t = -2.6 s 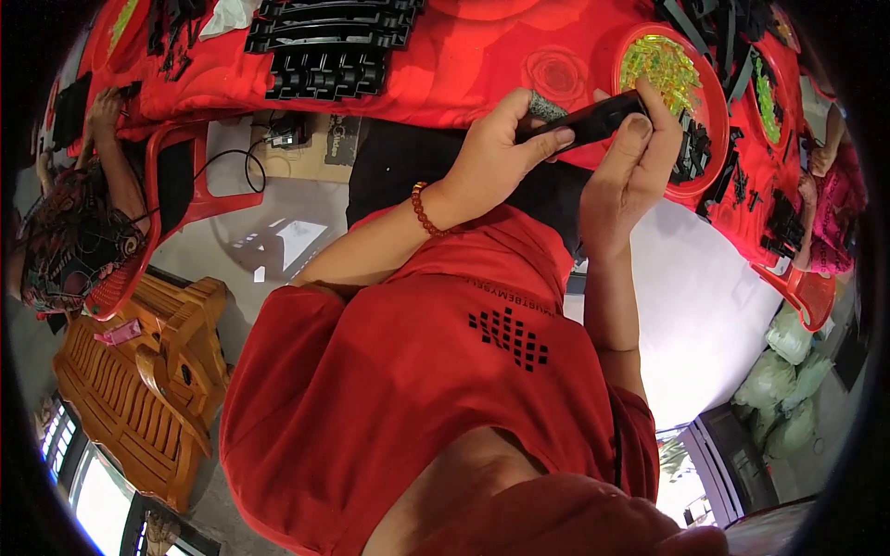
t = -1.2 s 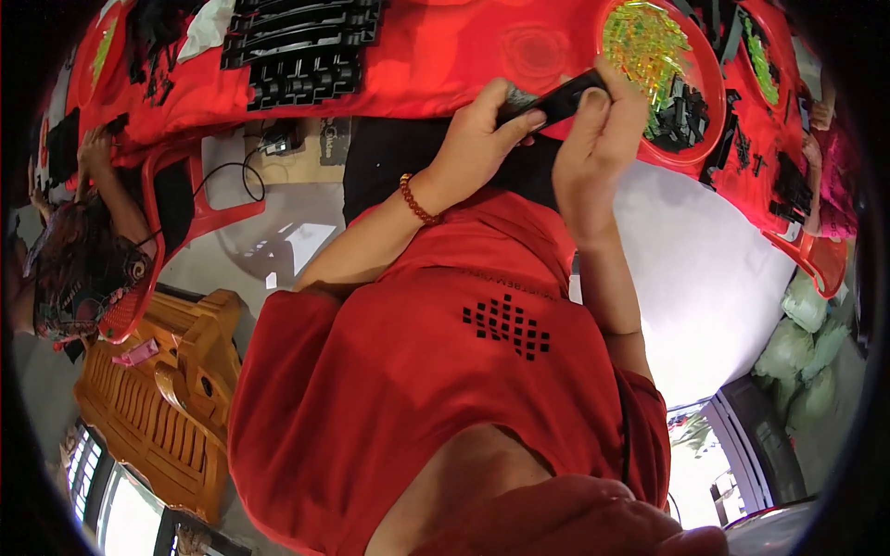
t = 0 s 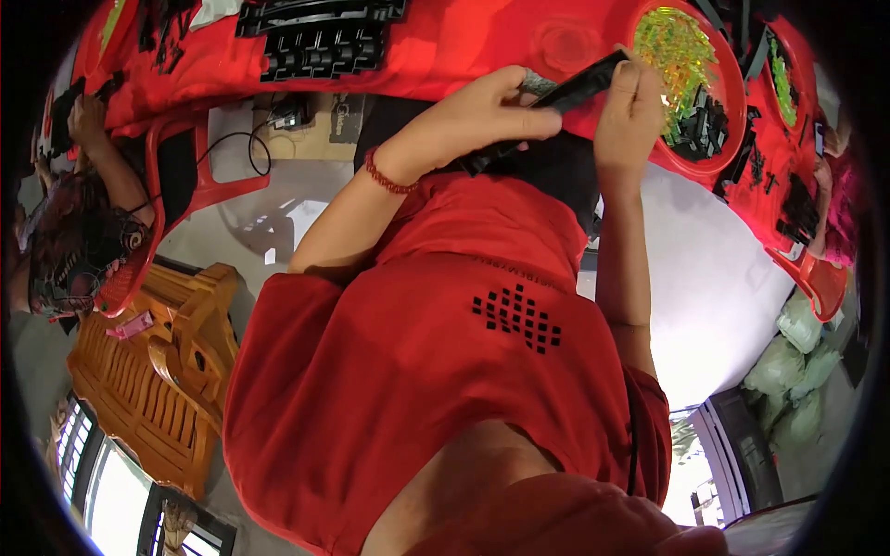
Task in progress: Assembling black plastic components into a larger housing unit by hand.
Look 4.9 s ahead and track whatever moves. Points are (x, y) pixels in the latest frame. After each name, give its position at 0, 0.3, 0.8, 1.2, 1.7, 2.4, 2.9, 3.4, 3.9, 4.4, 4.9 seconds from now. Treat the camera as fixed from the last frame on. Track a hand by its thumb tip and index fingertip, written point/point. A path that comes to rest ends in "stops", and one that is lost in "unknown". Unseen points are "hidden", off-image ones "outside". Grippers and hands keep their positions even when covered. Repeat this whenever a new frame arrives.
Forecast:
long black plastic housing: (545, 107) (490, 76) (520, 57) (526, 64) (529, 58) (536, 62) (537, 62) (537, 64) (537, 67) (530, 60) (545, 60)
small yellow-green vial: hidden hidden hidden hidden (570, 50) (558, 58) (559, 58) (558, 59) (606, 69) (588, 76) (587, 59)
left hand: (547, 104)/(553, 105) (504, 99)/(488, 65) (529, 71)/(518, 40) (539, 81)/(527, 47) (533, 65)/(518, 48) (536, 66)/(517, 48) (536, 66)/(518, 47) (538, 66)/(519, 45) (535, 65)/(514, 46) (531, 64)/(516, 47) (515, 58)/(506, 42)
right hand: (625, 64)/(620, 50) (635, 66)/(636, 54) (689, 60)/(697, 60) (675, 47)/(683, 57) (581, 49)/(581, 37) (567, 65)/(566, 47) (568, 67)/(566, 48) (569, 66)/(564, 49) (615, 75)/(617, 61) (603, 73)/(599, 67) (604, 55)/(599, 49)

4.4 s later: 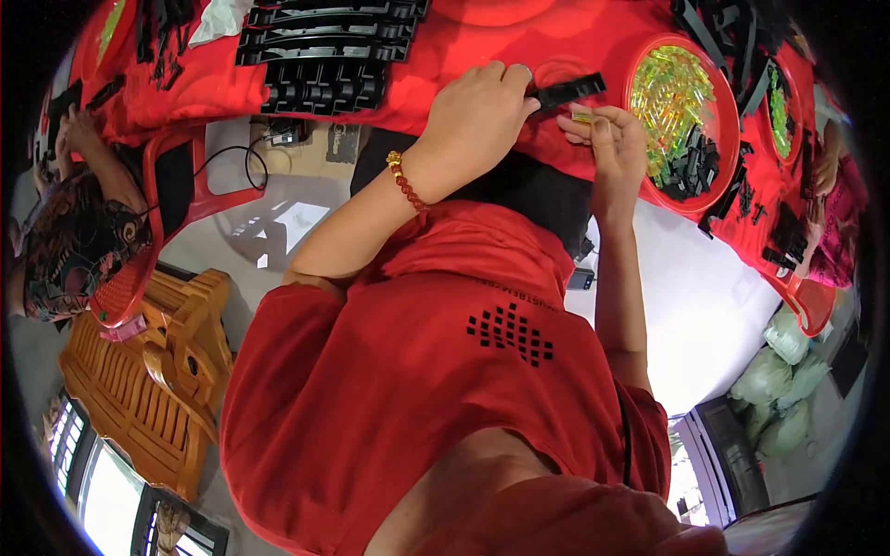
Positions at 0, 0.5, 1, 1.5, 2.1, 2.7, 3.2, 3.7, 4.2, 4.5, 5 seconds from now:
long black plastic housing: (528, 101) (543, 104) (540, 111) (534, 117) (533, 116) (531, 116) (527, 111) (532, 117) (555, 169) (542, 188) (552, 160)
small yellow-green vial: (584, 118) (585, 101) (599, 131) (571, 118) (567, 114) (564, 114) (621, 122) hidden hidden hidden hidden
left hand: (530, 106)/(516, 87) (514, 101)/(506, 83) (528, 103)/(541, 89) (520, 134)/(515, 98) (523, 132)/(513, 100) (522, 131)/(512, 103) (515, 125)/(511, 94) (514, 131)/(509, 101) (534, 160)/(538, 152) (538, 159)/(559, 186) (531, 145)/(556, 154)
right hand: (599, 117)/(596, 109) (602, 98)/(598, 91) (609, 136)/(613, 126) (571, 122)/(581, 115) (571, 119)/(578, 112) (567, 115)/(574, 109) (632, 120)/(639, 109) (670, 119)/(683, 117) (640, 123)/(643, 112) (633, 124)/(632, 112) (587, 166)/(606, 141)

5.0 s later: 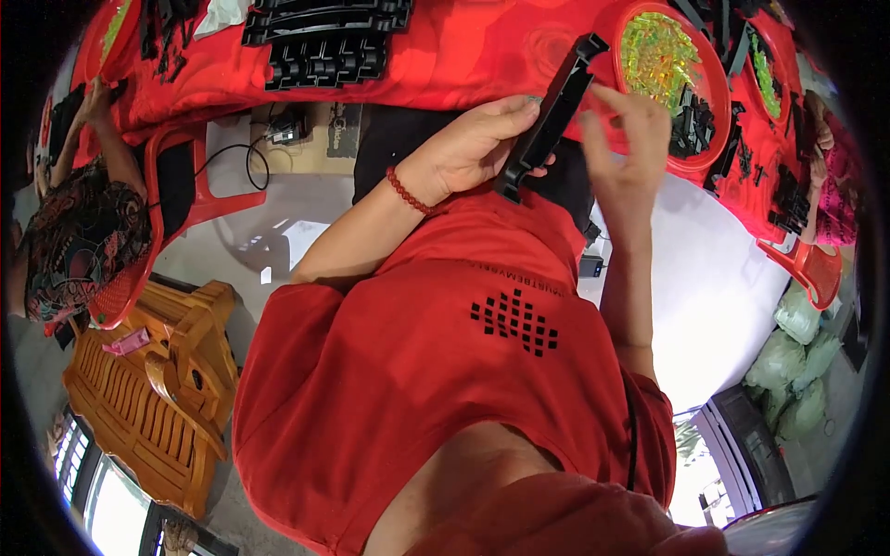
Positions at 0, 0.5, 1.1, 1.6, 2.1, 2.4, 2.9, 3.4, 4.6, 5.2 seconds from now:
long black plastic housing: (553, 118) (549, 110) (559, 107) (563, 110) (564, 112) (564, 110) (565, 112) (552, 84) outside outside
left hand: (532, 103)/(557, 113) (536, 109)/(549, 108) (536, 103)/(541, 97) (539, 105)/(546, 100) (540, 107)/(545, 102) (541, 109)/(547, 102) (542, 109)/(547, 102) (534, 94)/(539, 82) (396, 2)/outside (453, 23)/(465, 14)
right hand: (588, 117)/(603, 89) (543, 139)/(564, 93) (547, 138)/(571, 99) (549, 140)/(576, 106) (551, 139)/(578, 109) (553, 141)/(580, 111) (552, 142)/(579, 112) (551, 125)/(567, 84) (473, 33)/outside (484, 47)/outside

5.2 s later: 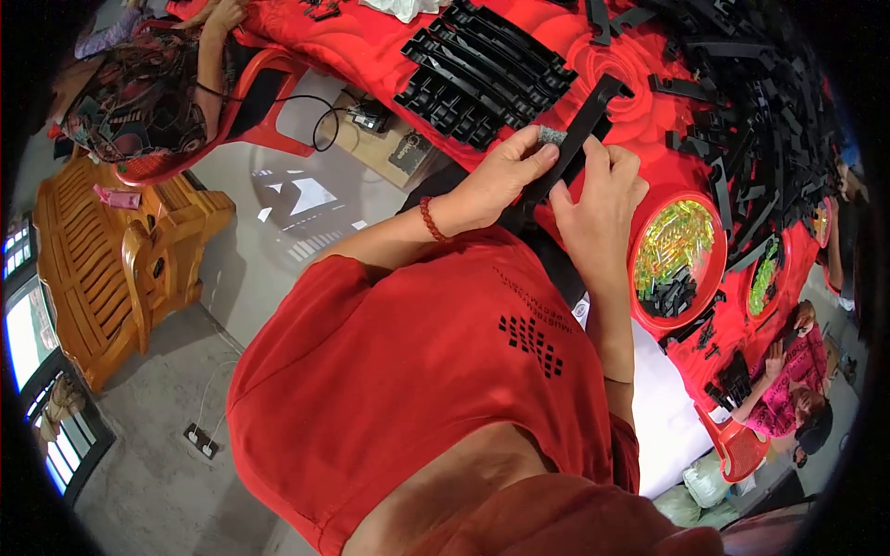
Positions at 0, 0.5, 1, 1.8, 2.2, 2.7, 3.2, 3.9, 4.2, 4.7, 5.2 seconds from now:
long black plastic housing: (570, 142) (572, 157) (554, 146) (439, 114) (440, 106) (438, 101) (458, 103) stops
long black plastic housing: hidden hidden hidden hidden hidden hidden hidden (692, 142) (657, 148) (598, 178) (587, 193)
left hand: (555, 152)/(566, 147) (557, 157)/(562, 157) (541, 154)/(547, 149) (388, 81)/(394, 82) (394, 73)/(397, 73) (395, 71)/(397, 71) (383, 74)/(368, 55) (668, 148)/(681, 128) (632, 161)/(647, 138) (548, 202)/(556, 188) (553, 232)/(552, 212)
right hand: (563, 182)/(586, 136) (557, 184)/(584, 159) (542, 186)/(569, 149) (493, 165)/(497, 138) (490, 150)/(497, 121) (484, 142)/(495, 115) (527, 168)/(538, 145) (564, 203)/(565, 189) (563, 206)/(567, 191) (596, 194)/(598, 191) (575, 201)/(581, 196)

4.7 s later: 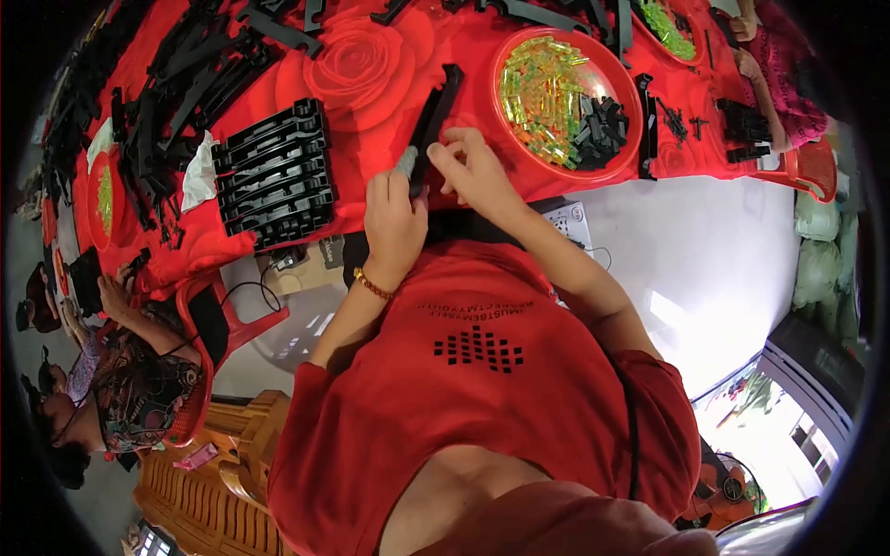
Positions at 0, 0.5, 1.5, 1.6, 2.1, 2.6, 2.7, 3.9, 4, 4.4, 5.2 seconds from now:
long black plastic housing: (428, 132) (433, 152) (448, 192) (450, 197) (451, 227) (449, 194) (450, 197) (458, 195) stops
small yellow-green vial: hidden hidden hidden hidden hidden hidden hidden (484, 163) (470, 176) (462, 188) (456, 192)
left hand: (419, 192)/(407, 178) (440, 210)/(424, 197) (435, 196)/(452, 191) (438, 198)/(454, 194) (408, 205)/(445, 209) (439, 193)/(454, 183) (440, 194)/(458, 189) (463, 217)/(445, 188) (463, 219)/(445, 190) stops
right hand: (433, 148)/(447, 137) (433, 168)/(441, 156) (456, 221)/(464, 202) (459, 225)/(466, 205) (491, 226)/(486, 200) (504, 185)/(507, 169) (571, 112)/(576, 102) (487, 158)/(484, 143) (477, 170)/(474, 154) (465, 182)/(465, 170) (461, 191)/(460, 183)

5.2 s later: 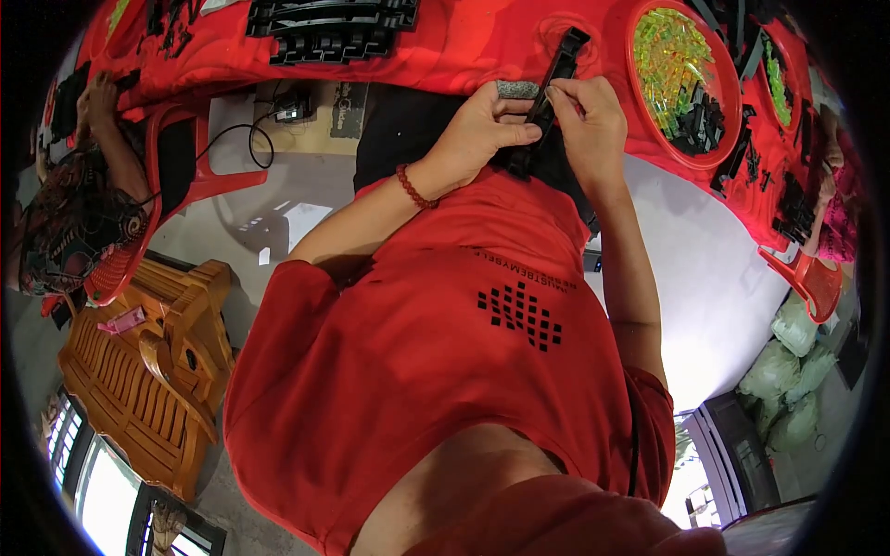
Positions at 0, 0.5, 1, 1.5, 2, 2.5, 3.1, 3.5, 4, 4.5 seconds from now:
long black plastic housing: (548, 100) (545, 100) (553, 98) (554, 101) (560, 110) (562, 113) (561, 111) (561, 87) (561, 57) (579, 51)
left hand: (536, 130)/(531, 91) (534, 130)/(531, 94) (539, 130)/(543, 87) (542, 143)/(555, 101) (546, 157)/(561, 117) (550, 166)/(563, 126) (546, 163)/(557, 125) (547, 106)/(553, 88) (554, 60)/(547, 62) (572, 38)/(561, 51)
right hand: (554, 94)/(556, 86) (550, 108)/(550, 90) (549, 109)/(576, 86) (543, 113)/(564, 90) (548, 118)/(565, 99) (554, 111)/(565, 100) (558, 110)/(566, 105) (557, 97)/(587, 72) (567, 68)/(579, 49) (581, 50)/(594, 39)

